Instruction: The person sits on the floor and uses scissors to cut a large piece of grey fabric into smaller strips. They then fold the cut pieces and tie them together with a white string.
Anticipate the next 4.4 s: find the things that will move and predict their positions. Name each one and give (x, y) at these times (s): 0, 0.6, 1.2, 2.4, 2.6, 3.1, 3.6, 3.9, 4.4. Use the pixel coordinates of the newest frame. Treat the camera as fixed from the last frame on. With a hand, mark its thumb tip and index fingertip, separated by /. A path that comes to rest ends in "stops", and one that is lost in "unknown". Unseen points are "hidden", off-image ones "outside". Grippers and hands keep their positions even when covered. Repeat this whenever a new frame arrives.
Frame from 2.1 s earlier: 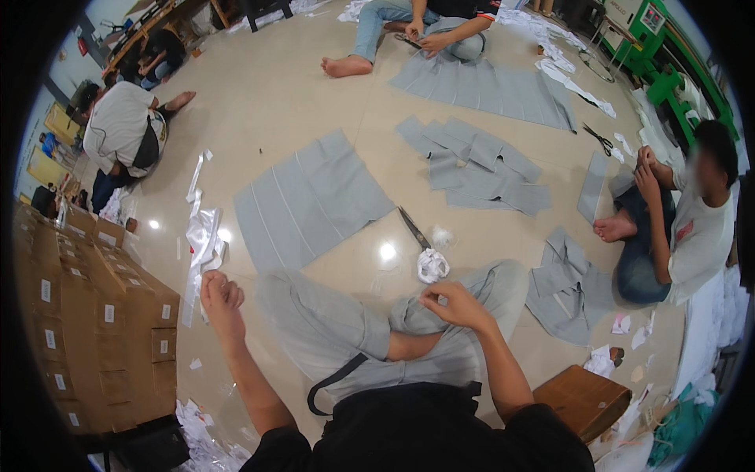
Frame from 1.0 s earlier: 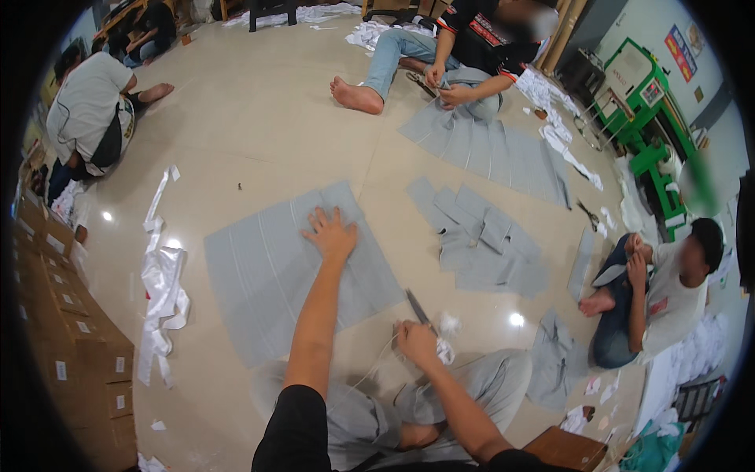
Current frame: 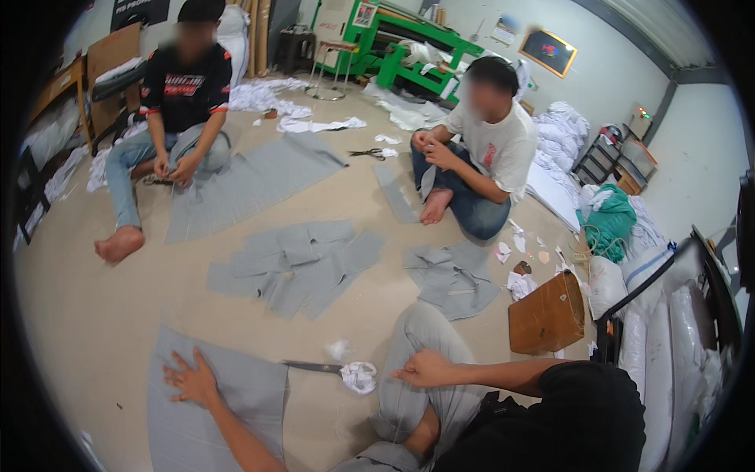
large grey striped fabric: (215, 419) (215, 419) (215, 419) (215, 419) (215, 419) (219, 450) (225, 435) stops
narrow grey fabric strip: (230, 356) (230, 356) (230, 356) (230, 356) (230, 356) (233, 373) (243, 369) stops
thin white string: (390, 376) (470, 342) (505, 330) hidden hidden hidden hidden (365, 368) (356, 383)
right hand: (394, 375)/(418, 377) (472, 341)/(492, 344) (504, 330)/(521, 335) (387, 305)/(403, 319) (228, 345)/(221, 338) (186, 372)/(175, 355) (231, 328)/(230, 314) (366, 346)/(348, 357) (365, 381)/(359, 379)

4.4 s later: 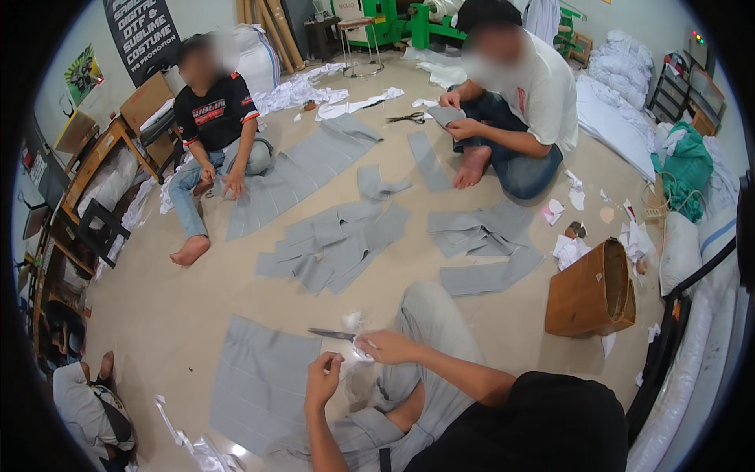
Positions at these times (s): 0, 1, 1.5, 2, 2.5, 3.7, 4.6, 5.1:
large grey striped fabric: (262, 387) (262, 387) (262, 387) (262, 387) (262, 387) (255, 386) (258, 407) (258, 407)
narrow grey fabric strip: (277, 334) (277, 334) (277, 334) (277, 334) (277, 334) (277, 334) (256, 324) (262, 330)
thin white string: (354, 352) (353, 352) (387, 342) (426, 329) (471, 315) hidden (246, 335) (222, 343)
left hand: (338, 357)/(340, 361) (259, 333)/(240, 332) (258, 332)/(240, 333) (258, 325)/(242, 328) (257, 324)/(240, 327) (235, 327)/(223, 332) (268, 383)/(242, 373) (246, 370)/(227, 362)
right hand: (358, 350)/(359, 348) (353, 353)/(365, 359) (387, 329)/(398, 334) (422, 329)/(446, 331) (464, 313)/(488, 318) (621, 219)/(632, 231) (249, 344)/(239, 335) (227, 347)/(223, 345)

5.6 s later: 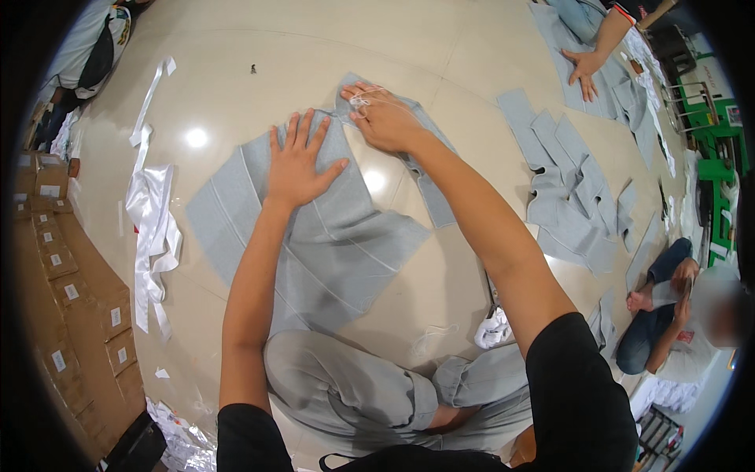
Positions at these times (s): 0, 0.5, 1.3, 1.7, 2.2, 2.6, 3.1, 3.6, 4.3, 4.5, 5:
large grey striped fabric: (302, 230) (309, 234) (317, 232) (317, 234) (318, 236) (318, 235) (318, 235) (316, 236) (309, 234) (306, 235) (302, 236)
narrow grey fabric strip: (419, 142) (418, 146) (412, 162) (408, 164) (408, 161) (409, 163) (414, 166) (415, 169) (423, 163) stops
thin white string: (360, 100) (361, 101) (342, 103) (342, 109) (340, 108) (340, 108) (346, 108) stops
left hand: (342, 161)/(325, 119) (343, 160)/(319, 121) (336, 141)/(318, 111) (336, 143)/(317, 113) (335, 144)/(311, 113) unknown
right hand: (355, 114)/(346, 93) (355, 112)/(351, 90) (342, 110)/(331, 98) (344, 114)/(330, 104) (340, 113)/(334, 98) (340, 113)/(335, 99) (346, 113)/(336, 97) stops

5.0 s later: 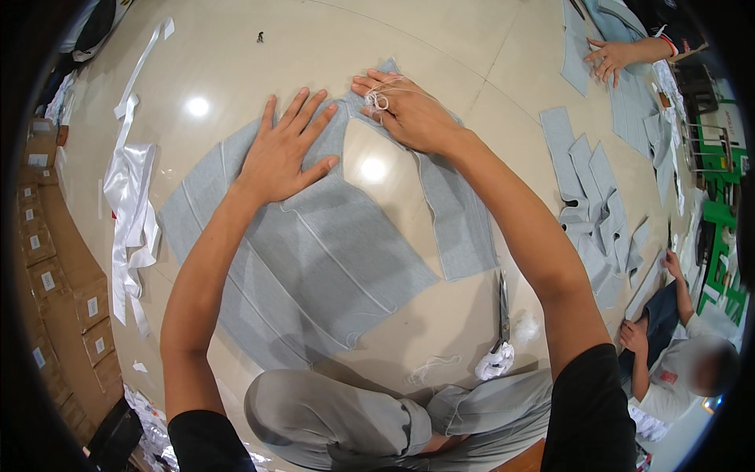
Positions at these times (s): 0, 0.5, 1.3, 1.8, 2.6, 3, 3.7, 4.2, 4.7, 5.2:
large grey striped fabric: (297, 241) (294, 238) (292, 237) (292, 237) (291, 239) (300, 242) (316, 246) (357, 290) (405, 377) (430, 367)
narrow grey fabric strip: (445, 175) (446, 173) (442, 173) (442, 175) (440, 177) (442, 176) (444, 213) (468, 324) (489, 378) (500, 371)
thin white string: (375, 99) (378, 99) (371, 90) (375, 86) (393, 77) (375, 88) (402, 135) (468, 258) (488, 293) (509, 335)
left hand: (334, 158)/(331, 105) (333, 162)/(335, 110) (332, 163)/(340, 121) stops
right hand: (372, 106)/(357, 88) (373, 109)/(358, 90) (353, 114)/(357, 79) (361, 109)/(358, 78) (373, 95)/(370, 84) (360, 114)/(364, 101) (378, 166)/(390, 132) (440, 295)/(458, 255) (485, 371)/(485, 345) (495, 362)/(493, 361)

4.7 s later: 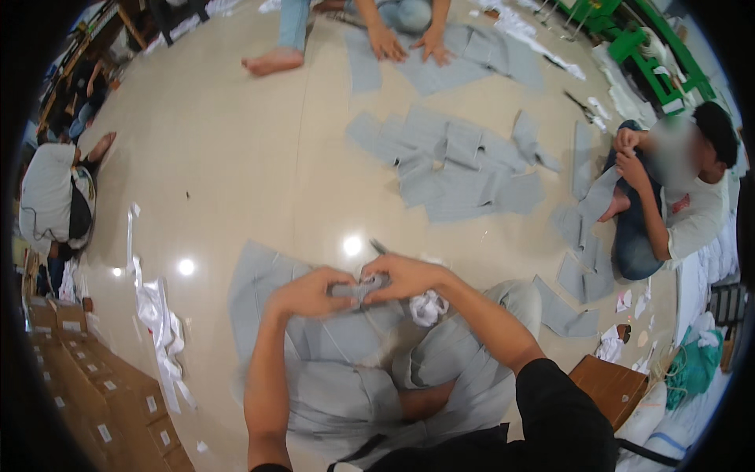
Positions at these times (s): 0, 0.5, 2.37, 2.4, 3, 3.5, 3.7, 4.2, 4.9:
large grey striped fabric: (301, 319) (310, 306) (318, 303) (318, 304) (323, 300) (325, 295) stops
narrow grey fabric strip: (389, 310) (385, 304) (388, 306) (388, 306) (384, 305) (382, 298) stops
thin white string: (356, 256) (368, 269) (362, 272) (362, 272) (360, 268) (370, 250) (371, 247) (375, 239) (370, 243)
left hand: (355, 300)/(356, 289) (352, 289)/(348, 292) (348, 295)/(344, 299) (348, 295)/(344, 299) (350, 281)/(348, 286) (342, 264)/(340, 270) (341, 262)/(338, 268) (337, 255)/(335, 260) (342, 254)/(338, 259)
right hand: (373, 304)/(367, 288) (364, 290)/(373, 293) (367, 295)/(378, 299) (367, 295)/(378, 299) (362, 288)/(372, 291) (363, 270)/(365, 274) (364, 268)/(365, 270) (365, 252)/(373, 264) (357, 264)/(360, 265)

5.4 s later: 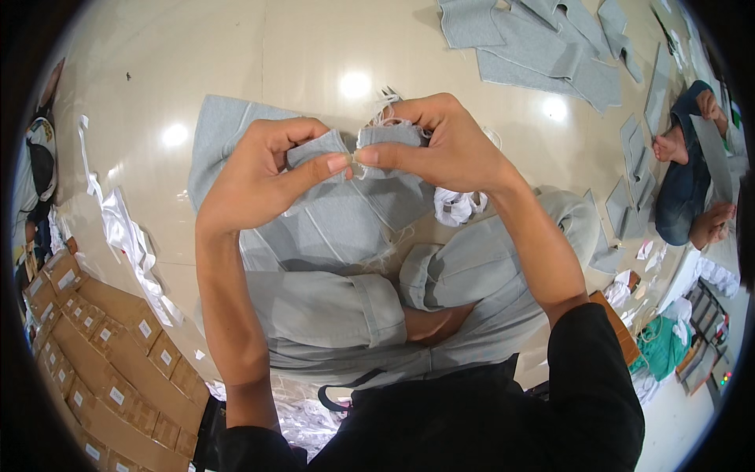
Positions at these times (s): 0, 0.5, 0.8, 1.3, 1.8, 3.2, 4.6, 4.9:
large grey striped fabric: (295, 209) (297, 209) (297, 209) (299, 205) (289, 188) (256, 171) (251, 185) (252, 183)
narrow grey fabric strip: (395, 189) (395, 181) (396, 178) (393, 170) (388, 152) (466, 29) stops
scissors with white wrapped handles: (446, 190) (446, 190) (446, 190) (446, 190) (446, 190) (446, 190) (433, 249) (438, 309)
thin white string: (383, 116) (391, 100) (396, 94) (413, 81) (413, 47) (608, 114) (433, 245) (445, 264)
left hand: (344, 164)/(341, 166) (342, 154)/(336, 161) (338, 148)/(333, 154) (334, 127)/(331, 131) (270, 78)/(270, 85) (326, 162)/(300, 133) (369, 138)/(364, 143) (362, 140)/(359, 142)
right hand: (366, 163)/(369, 156) (366, 147)/(372, 148) (368, 138)/(370, 140) (383, 108)/(380, 113) (377, 71)/(387, 76) (603, 123)/(612, 105) (434, 217)/(435, 216) (453, 216)/(438, 234)

